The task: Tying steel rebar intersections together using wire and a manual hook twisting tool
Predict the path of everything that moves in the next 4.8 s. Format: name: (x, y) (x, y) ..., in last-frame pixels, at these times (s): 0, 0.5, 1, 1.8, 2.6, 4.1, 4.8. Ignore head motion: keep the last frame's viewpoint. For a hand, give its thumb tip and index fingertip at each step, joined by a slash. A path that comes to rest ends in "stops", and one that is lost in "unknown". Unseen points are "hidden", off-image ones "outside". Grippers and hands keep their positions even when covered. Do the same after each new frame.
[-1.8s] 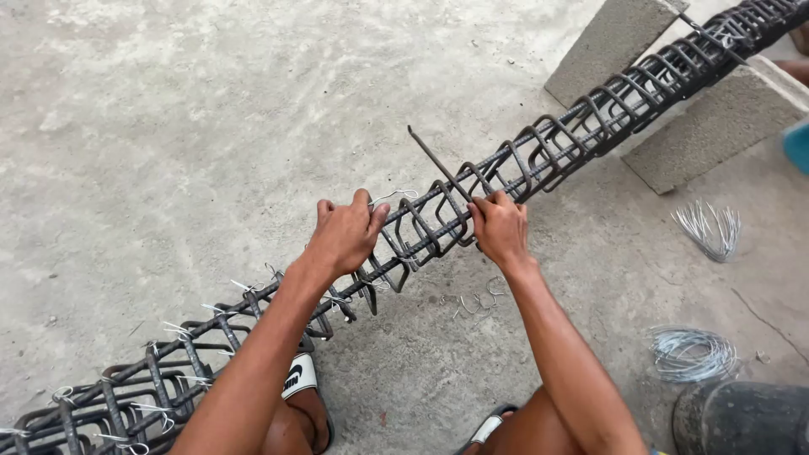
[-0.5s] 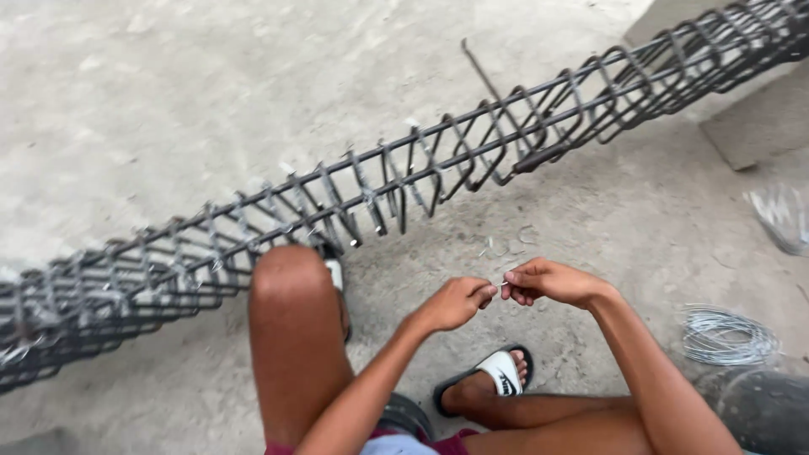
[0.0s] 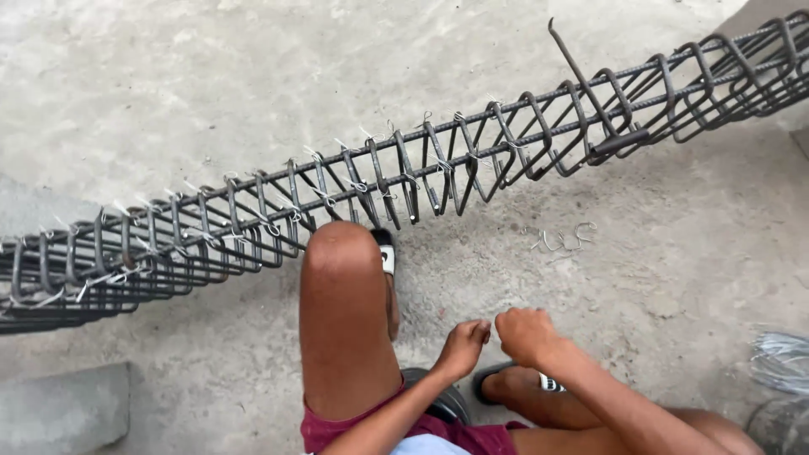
short silver tie wire: (492, 325) (544, 231) (533, 237) (538, 241) (572, 149) (535, 179) (537, 153)
left hand: (485, 323)/(482, 344) (509, 237)/(522, 243) (509, 229)/(510, 232) (510, 234)/(526, 254) (568, 136)/(563, 139) (525, 156)/(536, 170) (525, 122)/(540, 141)
right hand: (514, 334)/(516, 334) (561, 248)/(555, 244) (546, 264)/(537, 246) (537, 252)/(533, 273) (577, 160)/(570, 158) (543, 183)/(549, 204) (543, 169)/(548, 186)

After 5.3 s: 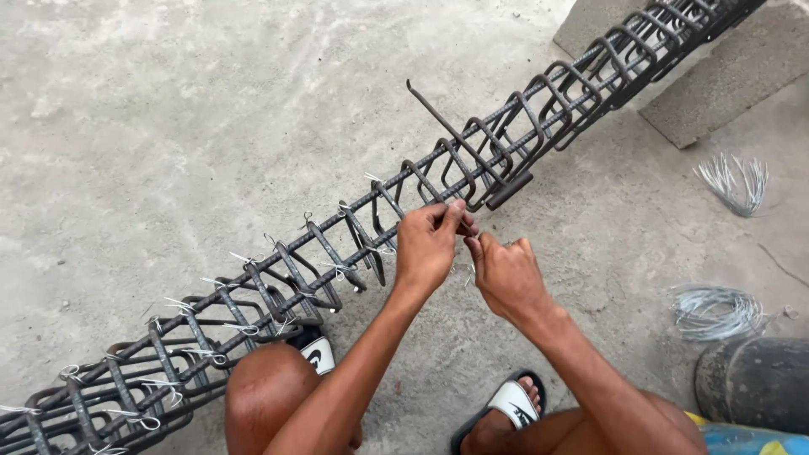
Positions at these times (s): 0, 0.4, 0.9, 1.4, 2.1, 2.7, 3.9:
short silver tie wire: (469, 231) (473, 251) (499, 235) (487, 242) (492, 230) hidden (400, 177)
left hand: (459, 204)/(472, 226) (477, 221)/(482, 244) (494, 209)/(502, 235) (493, 238)/(487, 244) (472, 218)/(471, 224) (508, 257)/(512, 267) (382, 178)/(385, 187)
right hand: (466, 241)/(481, 258) (469, 261)/(480, 272) (498, 243)/(504, 267) (486, 263)/(500, 293) (500, 239)/(491, 221) (513, 196)/(500, 201) (425, 181)/(417, 178)

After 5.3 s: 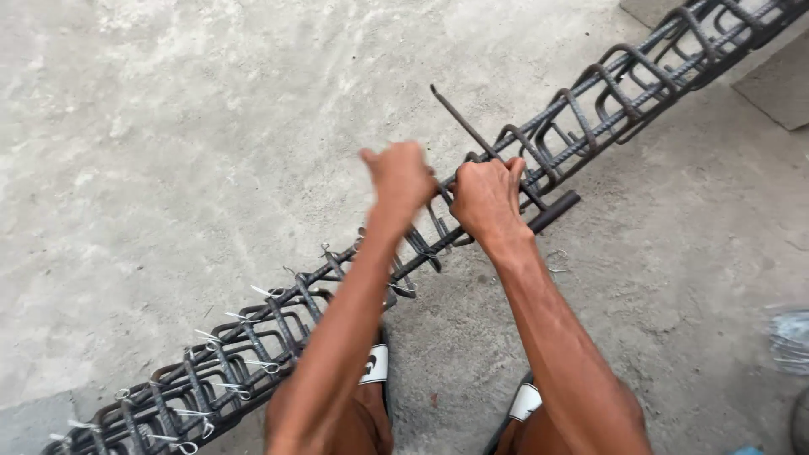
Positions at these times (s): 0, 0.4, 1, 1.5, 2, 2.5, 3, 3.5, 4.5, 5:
T-handled steel hook tool: (490, 150) (490, 150) (490, 150) (490, 150) (490, 150) (477, 171) (477, 165) (543, 205) (449, 283) (439, 279)
left hand: (429, 170)/(423, 173) (433, 186)/(424, 197) (465, 199)/(428, 195) (463, 200)/(431, 203) (459, 206)/(425, 207) (448, 189)/(416, 206) (433, 185)/(421, 194) (436, 191)/(415, 207) (430, 194)/(423, 194) (427, 196)/(422, 195)
right hand: (456, 190)/(464, 195) (466, 200)/(469, 201) (453, 176)/(459, 200) (439, 173)/(458, 202) (450, 176)/(453, 206) (503, 194)/(515, 187) (500, 199)/(505, 192) (574, 250)/(582, 242) (492, 328)/(495, 317) (472, 324)/(472, 316)

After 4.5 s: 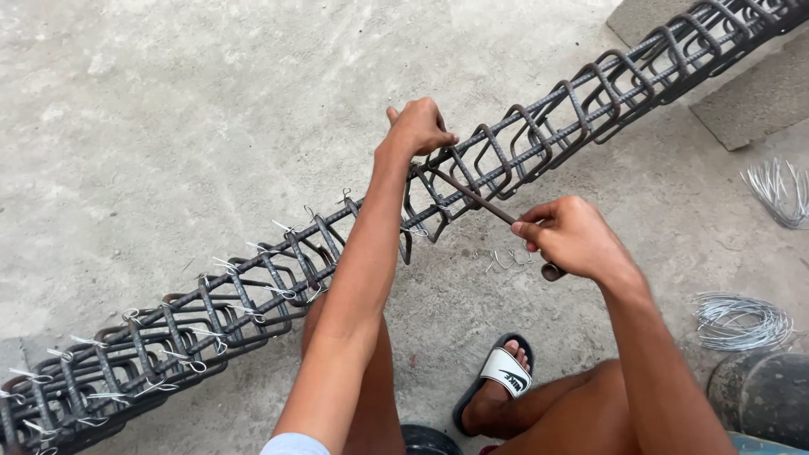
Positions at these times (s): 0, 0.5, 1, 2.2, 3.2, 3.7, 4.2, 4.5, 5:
T-handled steel hook tool: (483, 202) (470, 204) (456, 216) (466, 219) (547, 142) (532, 154) (525, 165) (527, 166) (533, 143)
left hand: (454, 141)/(445, 142) (451, 142)/(446, 142) (450, 142)/(445, 141) (449, 139)/(447, 141) (453, 129)/(451, 134) (448, 127)/(444, 138) (434, 136)/(433, 126) (437, 134)/(437, 127) (435, 131)/(438, 130)
right hand: (522, 236)/(520, 233) (499, 241)/(495, 239) (473, 259)/(469, 258) (495, 275)/(482, 248) (634, 108)/(639, 110) (604, 138)/(597, 148) (588, 160)/(583, 171) (592, 167)/(586, 175) (628, 116)/(624, 123)

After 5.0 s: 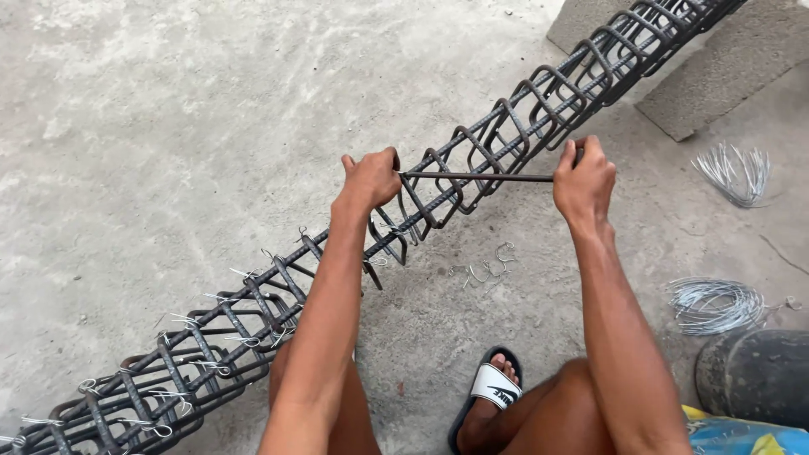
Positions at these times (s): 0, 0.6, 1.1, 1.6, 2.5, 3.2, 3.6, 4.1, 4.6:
T-handled steel hook tool: (488, 177) (487, 191) (485, 196) (509, 185) (449, 172) (419, 162) stops
short silver tie wire: (399, 174) (402, 179) (407, 183) (413, 177) stops
left hand: (392, 175)/(395, 174) (399, 174)/(403, 169) (400, 173)/(407, 174) (403, 173)/(412, 174) (409, 176)/(413, 173) (416, 169)/(413, 167) (418, 166)/(414, 167) (416, 166)/(411, 166) (412, 163)/(409, 163)
right hand: (571, 145)/(570, 151) (551, 172)/(562, 163) (541, 176)/(541, 186) (579, 165)/(582, 164) (491, 198)/(494, 195) (416, 185)/(424, 174) (421, 193)/(423, 178) (420, 195)/(421, 178) (419, 181)/(420, 172)

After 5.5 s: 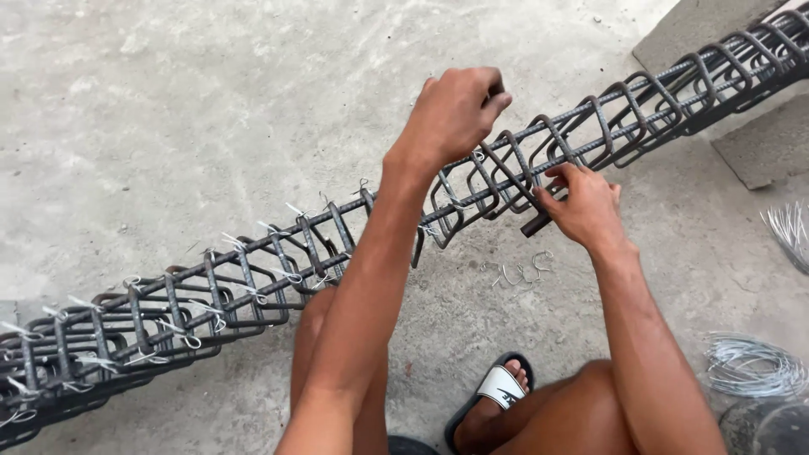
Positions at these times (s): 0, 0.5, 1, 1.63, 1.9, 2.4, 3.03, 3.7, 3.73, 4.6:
T-handled steel hook tool: (504, 169) (507, 177) (508, 161) (563, 226) (487, 221) (479, 230) (479, 208) stops
short silver tie wire: (479, 155) (479, 155) (479, 155) (460, 153) (463, 152) (464, 151) (471, 152) stops
left hand: (507, 99)/(500, 107) (494, 162)/(478, 172) (461, 166)/(451, 175) (455, 165)/(445, 168) (453, 164)/(443, 168) (454, 164)/(443, 168) (453, 164)/(446, 167) (451, 163)/(445, 166) (451, 164)/(445, 167) (457, 168)/(449, 172)
right hand: (538, 192)/(552, 180) (583, 216)/(594, 197) (550, 199)/(572, 174) (511, 236)/(488, 248) (464, 240)/(453, 253) (464, 256)/(458, 267) (503, 242)/(497, 228) (505, 238)/(498, 222) (507, 237)/(500, 221) (496, 234)/(490, 218)

